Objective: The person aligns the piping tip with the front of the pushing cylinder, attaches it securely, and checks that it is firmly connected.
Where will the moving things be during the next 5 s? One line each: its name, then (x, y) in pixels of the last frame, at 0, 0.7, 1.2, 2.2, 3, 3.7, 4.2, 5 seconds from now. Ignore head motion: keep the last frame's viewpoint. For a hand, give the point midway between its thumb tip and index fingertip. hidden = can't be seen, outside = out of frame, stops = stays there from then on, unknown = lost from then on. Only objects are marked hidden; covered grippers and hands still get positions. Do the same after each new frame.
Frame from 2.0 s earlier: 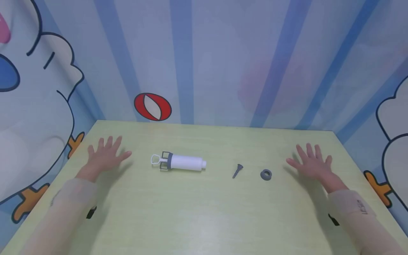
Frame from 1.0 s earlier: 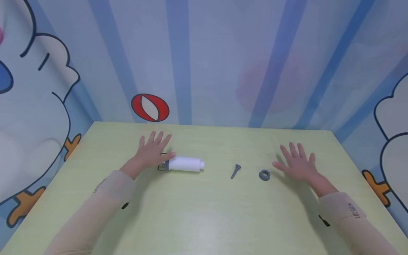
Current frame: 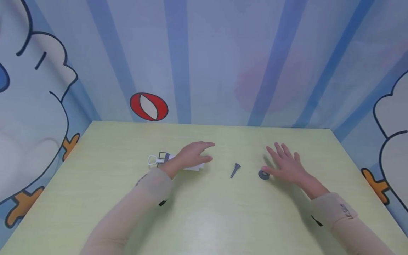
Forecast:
gray narrow piping tip: (236, 169) (236, 169) (236, 169) (235, 171) (242, 169) (241, 162) (242, 160) (243, 159)
gray coupler ring: (264, 174) (264, 174) (264, 174) (264, 174) (264, 172) (263, 167) (259, 162) (250, 161)
left hand: (212, 150) (227, 156) (233, 158) (236, 164) (237, 161) stops

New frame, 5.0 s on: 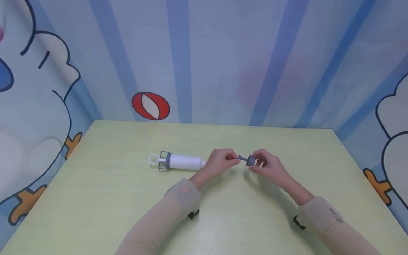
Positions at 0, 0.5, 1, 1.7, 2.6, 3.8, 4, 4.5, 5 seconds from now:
white piping syringe cylinder: (182, 162) (182, 162) (182, 162) (182, 162) (182, 162) (182, 162) (182, 162) (183, 162) (191, 164)
gray narrow piping tip: (244, 159) (247, 161) (248, 164) (247, 167) (248, 168) (248, 167) (248, 167) (248, 167) (241, 167)
gray coupler ring: (251, 161) (247, 161) (245, 163) (241, 166) (242, 167) (242, 166) (243, 166) (243, 166) (236, 166)
left hand: (236, 158) (238, 161) (238, 163) (237, 165) (232, 162) (198, 161) (196, 162) (196, 162) (204, 163)
right hand: (246, 159) (242, 160) (239, 161) (236, 164) (237, 165) (238, 164) (238, 164) (238, 164) (232, 164)

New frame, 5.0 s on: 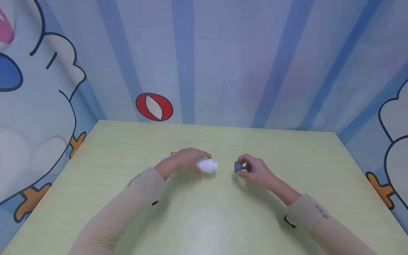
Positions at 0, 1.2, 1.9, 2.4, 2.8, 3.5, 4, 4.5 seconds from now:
gray narrow piping tip: (244, 168) (231, 169) stops
gray coupler ring: (238, 167) (225, 169) stops
left hand: (206, 164) (213, 167) stops
right hand: (234, 165) (222, 166) (220, 164) (221, 167) (221, 166) stops

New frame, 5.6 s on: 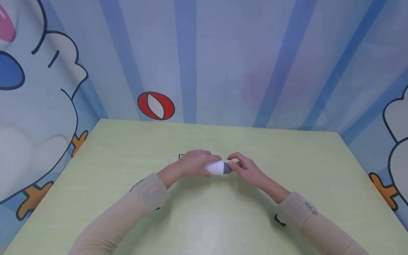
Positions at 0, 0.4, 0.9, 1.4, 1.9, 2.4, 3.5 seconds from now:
white piping syringe cylinder: (201, 166) (202, 166) (201, 167) (202, 169) (203, 173) (205, 181) (207, 184)
gray narrow piping tip: (234, 169) (235, 169) (234, 169) (235, 172) (236, 177) (237, 184) (238, 187)
gray coupler ring: (227, 168) (227, 169) (226, 168) (227, 171) (228, 176) (230, 184) (232, 186)
left hand: (216, 166) (215, 166) (215, 167) (216, 169) (216, 173) (217, 181) (218, 182)
right hand: (225, 159) (224, 164) (225, 163) (224, 169) (225, 173) (226, 180) (228, 184)

